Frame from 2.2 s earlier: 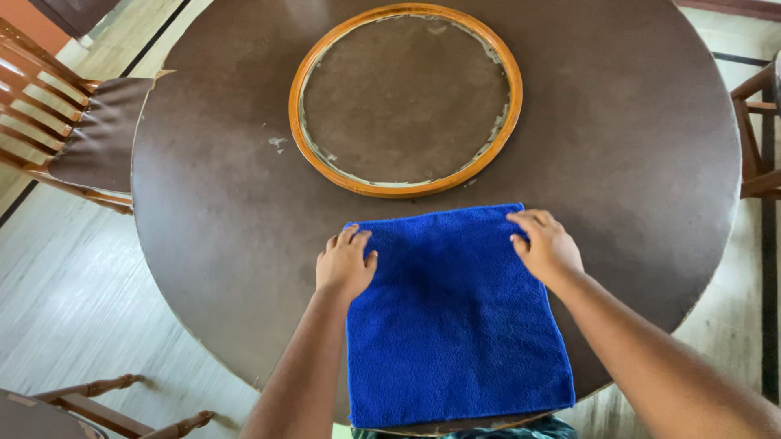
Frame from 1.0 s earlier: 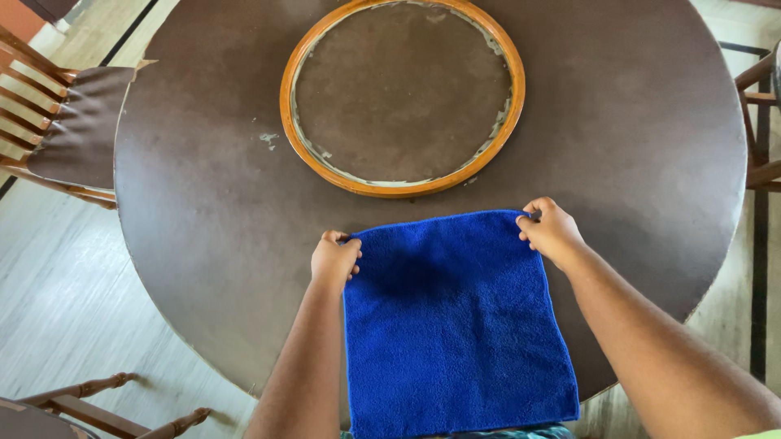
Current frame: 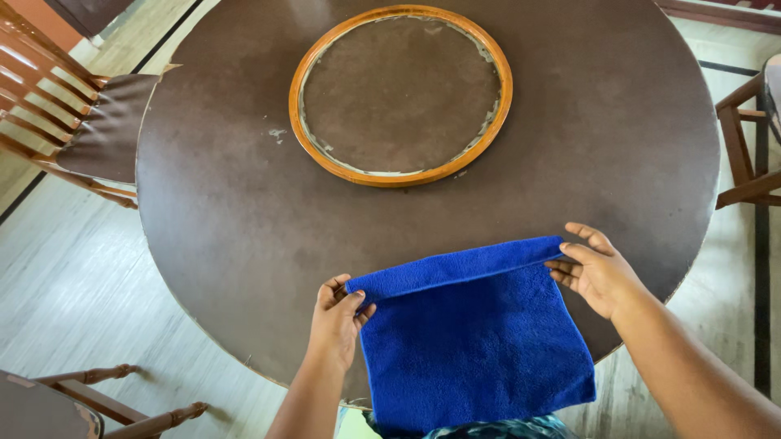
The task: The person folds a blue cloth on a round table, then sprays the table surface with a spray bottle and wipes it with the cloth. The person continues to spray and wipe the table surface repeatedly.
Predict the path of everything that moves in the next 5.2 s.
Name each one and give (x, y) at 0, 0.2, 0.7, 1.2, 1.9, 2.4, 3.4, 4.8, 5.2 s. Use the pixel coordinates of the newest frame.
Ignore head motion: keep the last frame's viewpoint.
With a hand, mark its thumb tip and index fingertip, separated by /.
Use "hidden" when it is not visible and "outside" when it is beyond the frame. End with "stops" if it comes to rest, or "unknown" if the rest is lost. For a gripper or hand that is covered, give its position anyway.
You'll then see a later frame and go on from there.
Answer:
blue cloth: (471, 335) (469, 325) (467, 321) (448, 288) (450, 291) (446, 261) (437, 288) (454, 274) (449, 275)
left hand: (359, 290)/(348, 274) (363, 282)/(329, 259) (386, 331)/(368, 300) (361, 303)/(336, 295) (364, 304)/(357, 300) (343, 269)/(343, 265) (360, 297)/(334, 270) (382, 271)/(372, 257) (396, 261)/(381, 258)
right hand: (564, 247)/(566, 227) (551, 249)/(557, 222) (530, 298)/(532, 282) (538, 256)/(543, 238) (527, 264)/(539, 255) (545, 225)/(547, 215) (552, 238)/(552, 227) (444, 341)/(442, 281) (433, 298)/(434, 270)

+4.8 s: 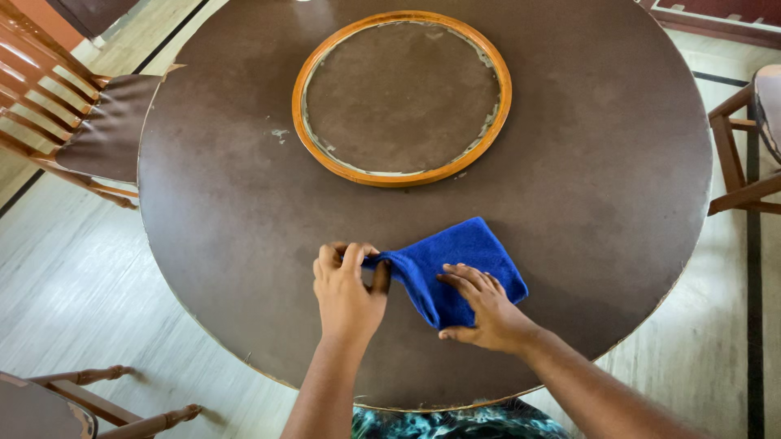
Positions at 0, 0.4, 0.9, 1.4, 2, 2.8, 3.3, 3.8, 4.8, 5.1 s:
blue cloth: (454, 271) (449, 271) (429, 291) (444, 311) (458, 319) (459, 320) (443, 299) (446, 293) stops
left hand: (382, 266)/(373, 251) (397, 255)/(382, 252) (419, 244)/(410, 224) (339, 258)/(323, 245) (366, 291)/(364, 278) (381, 293)/(380, 283) (422, 312)/(417, 274) (394, 285)/(372, 252) (384, 311)/(391, 284) (375, 309)/(386, 287)
right hand: (442, 337)/(441, 277) (432, 294)/(434, 266) (445, 287)/(439, 266) (526, 275)/(519, 262) (518, 278)/(517, 265) (520, 269)/(521, 264) (449, 321)/(453, 273) (474, 317)/(471, 261) (488, 336)/(466, 319) (494, 333)/(475, 319)

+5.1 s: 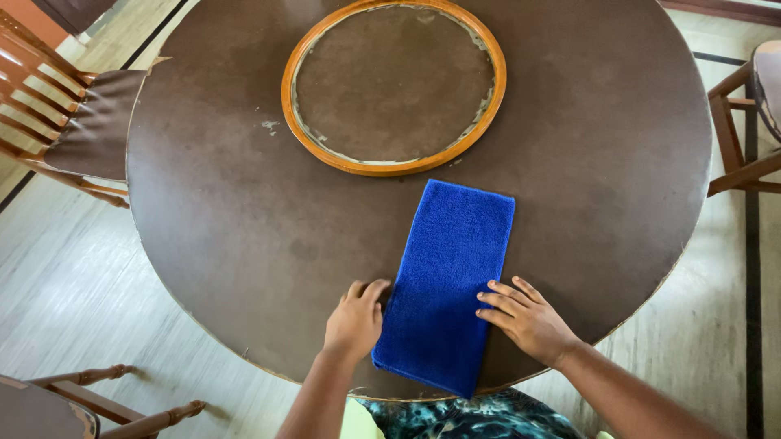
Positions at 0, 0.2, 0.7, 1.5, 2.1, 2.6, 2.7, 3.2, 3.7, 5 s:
blue cloth: (445, 285) (452, 281) (463, 283) (449, 221) (436, 213) (448, 213) (448, 213) (452, 233) (453, 263) (405, 274)
left hand: (377, 305)/(388, 282) (396, 310)/(420, 290) (414, 313)/(425, 299) (420, 239)/(405, 244) (404, 225)/(400, 240) (396, 234)/(395, 242) (391, 241)/(390, 244) (378, 234)/(377, 231) (339, 266)/(332, 225) (339, 261)/(335, 218)
right hand: (500, 324)/(479, 311) (509, 311)/(491, 300) (515, 311)/(504, 297) (502, 231)/(506, 232) (484, 197)/(477, 189) (418, 230)/(423, 184) (419, 230)/(425, 184) (419, 243)/(433, 201) (414, 262)/(441, 225) (393, 259)/(416, 220)

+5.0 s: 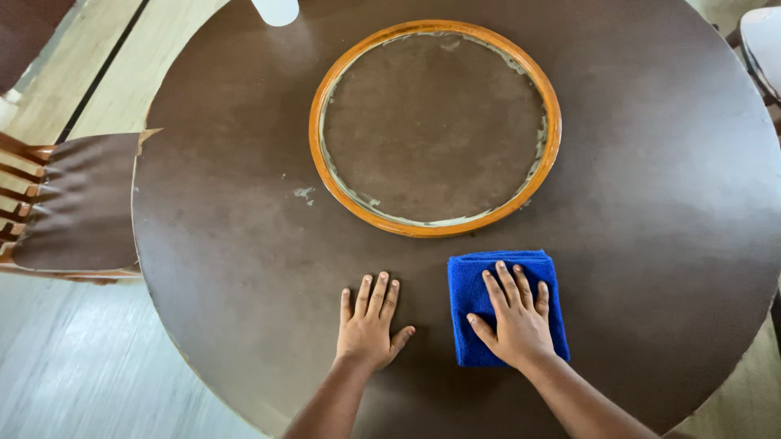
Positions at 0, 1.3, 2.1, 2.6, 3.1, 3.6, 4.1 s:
white spray bottle with yellow and blue trigger: (276, 9) (276, 9) (276, 9) (265, 1) outside (239, 112) (271, 225)
left hand: (413, 329)/(395, 280) (348, 295)/(335, 241) (267, 3)/outside unknown
right hand: (471, 317)/(489, 269) (429, 330)/(452, 301) (444, 325)/(453, 319) (444, 335)/(449, 328) (418, 308)/(442, 289) (406, 307)/(426, 268) (425, 321)/(438, 273)

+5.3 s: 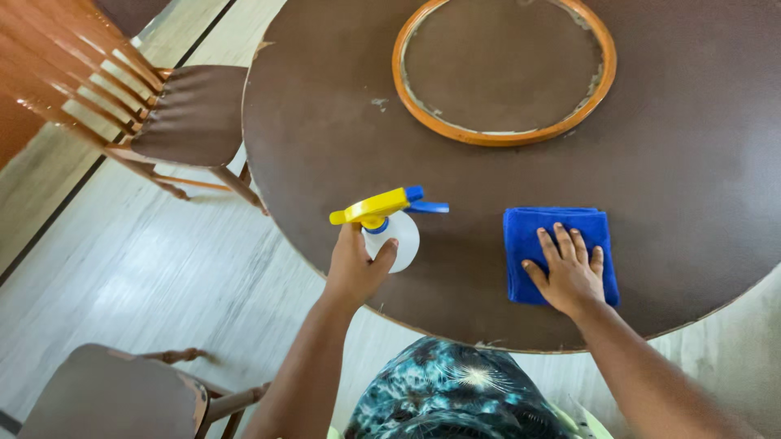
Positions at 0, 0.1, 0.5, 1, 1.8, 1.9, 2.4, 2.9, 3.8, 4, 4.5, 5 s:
blue cloth: (559, 256) (559, 256) (559, 256) (559, 256) (610, 254) (613, 251) (625, 242) (622, 243) (618, 248) (598, 251) (505, 263) (454, 307)
white spray bottle with yellow and blue trigger: (387, 234) (389, 244) (383, 273) (380, 329) (419, 379) (421, 377) (425, 382) (431, 387) (429, 397) (424, 402) (411, 416) (394, 425)
left hand: (398, 245)/(373, 208) (398, 249)/(371, 208) (405, 269)/(337, 202) (370, 273)/(371, 216) (435, 305)/(438, 299) (435, 305)/(444, 296) (442, 307)/(449, 304) (455, 307)/(456, 304) (454, 317)/(457, 311) (443, 318)/(452, 307) (419, 334)/(434, 310) (397, 341)/(409, 320)
right hand: (524, 265)/(542, 229) (527, 266)/(546, 231) (524, 277)/(541, 240) (534, 295)/(550, 257) (557, 269)/(572, 231) (558, 267)/(574, 228) (569, 257)/(584, 213) (569, 256)/(584, 213) (564, 257)/(581, 216) (547, 261)/(562, 219) (470, 285)/(471, 239) (429, 346)/(413, 298)

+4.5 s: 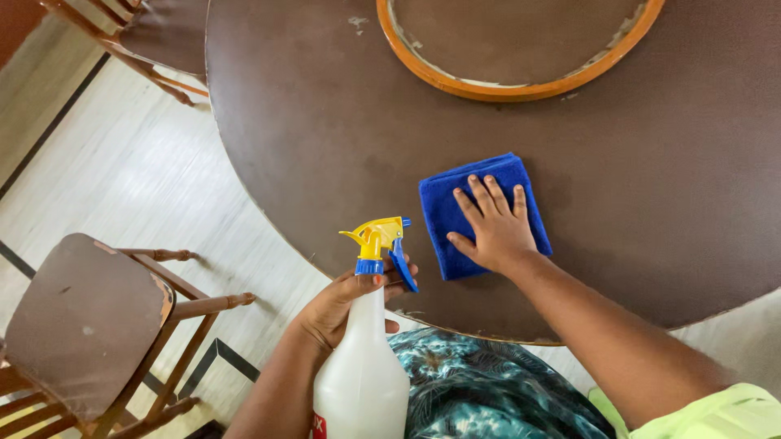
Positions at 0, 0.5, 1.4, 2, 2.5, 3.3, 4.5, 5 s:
blue cloth: (482, 216) (424, 257) (572, 206) (576, 210) (460, 238) (441, 258) (483, 255) (499, 266)
white spray bottle with yellow and blue trigger: (362, 359) (348, 365) (361, 365) (359, 367) (341, 377) (317, 385) (309, 382) (320, 379)
left hand: (378, 279)/(405, 259) (359, 285)/(380, 267) (384, 285)/(410, 270) (381, 289)/(406, 272) (357, 294)/(386, 276) (344, 312)/(373, 299) (348, 323)/(378, 307) (364, 315)/(382, 306)
right hand: (452, 239)/(460, 191) (401, 295)/(391, 246) (524, 213)/(550, 172) (526, 214)/(554, 174) (429, 259)/(434, 213) (416, 275)/(423, 231) (446, 255)/(471, 217) (468, 272)/(487, 231)

